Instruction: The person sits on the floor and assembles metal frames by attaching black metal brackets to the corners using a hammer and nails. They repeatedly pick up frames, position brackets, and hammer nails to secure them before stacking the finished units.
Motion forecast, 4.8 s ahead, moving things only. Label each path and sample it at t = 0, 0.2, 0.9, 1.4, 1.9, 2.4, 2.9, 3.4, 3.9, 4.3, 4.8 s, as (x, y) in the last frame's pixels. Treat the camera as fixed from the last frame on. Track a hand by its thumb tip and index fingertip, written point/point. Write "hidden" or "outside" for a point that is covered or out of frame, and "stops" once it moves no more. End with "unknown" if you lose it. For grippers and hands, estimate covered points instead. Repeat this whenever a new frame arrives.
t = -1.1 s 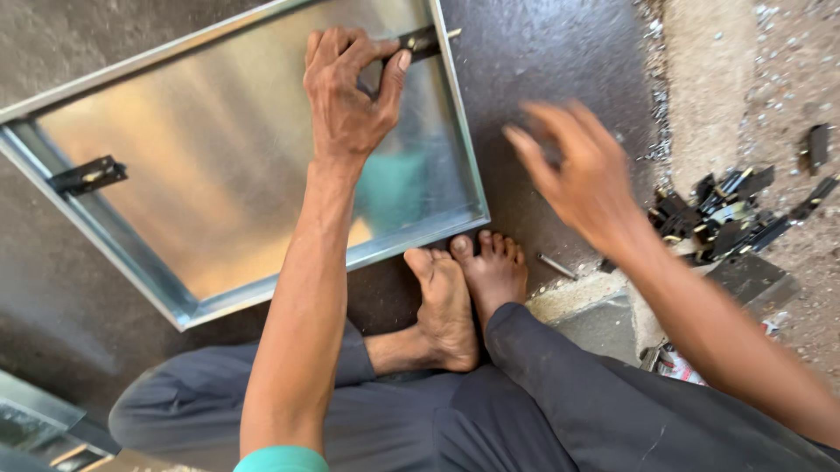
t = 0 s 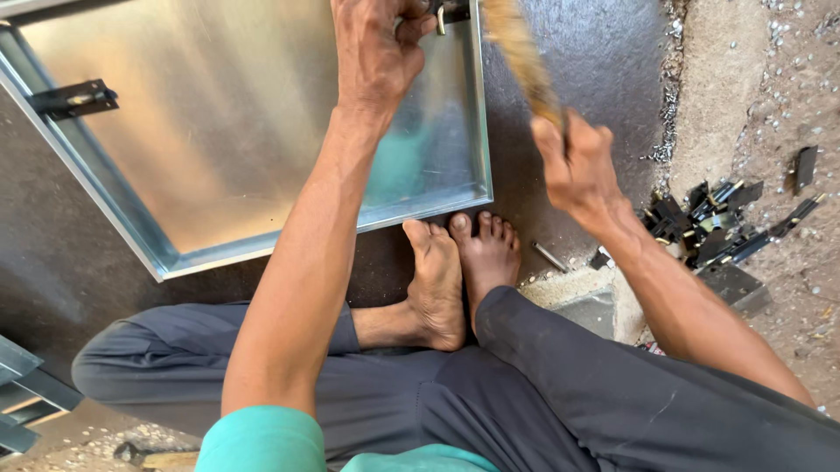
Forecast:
wooden-handled hammer: (525, 66) (557, 65) (594, 133) (822, 51) (607, 55) (791, 149) (756, 124) (586, 136) outside outside (608, 173)
slim steel punch: (550, 257) (550, 257) outside outside outside (569, 21) (677, 81) stops
left hand: (421, 20)/(413, 16) (434, 22)/(422, 10) outside outside outside (591, 205)/(609, 196) (610, 221)/(628, 205) outside outside outside outside
right hand: (539, 119)/(550, 140) (564, 124)/(568, 149) (601, 191)/(602, 218) (708, 141)/(660, 148) (586, 126)/(586, 172) (734, 201)/(702, 229) (715, 192)/(688, 220) (591, 196)/(587, 229) (819, 102)/(735, 108) (679, 87)/(655, 124) (597, 209)/(602, 219)

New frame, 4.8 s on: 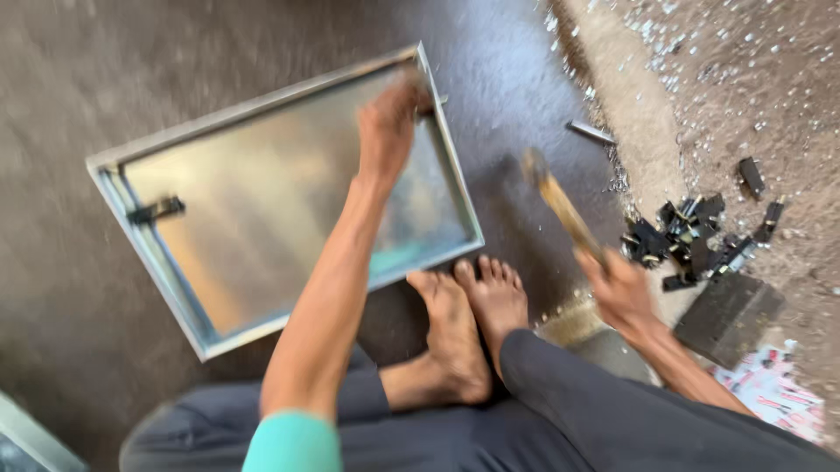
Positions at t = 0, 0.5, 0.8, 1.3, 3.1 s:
wooden-handled hammer: (564, 214) (608, 291) (608, 291) (608, 291) (503, 176)
left hand: (416, 100)/(419, 84) (380, 187)/(373, 181) (380, 295)/(370, 289) (372, 268)/(353, 264) unknown
right hand: (575, 246)/(585, 254) (617, 199)/(621, 194) (618, 193)/(625, 191) (563, 172)/(562, 169) (544, 222)/(556, 221)

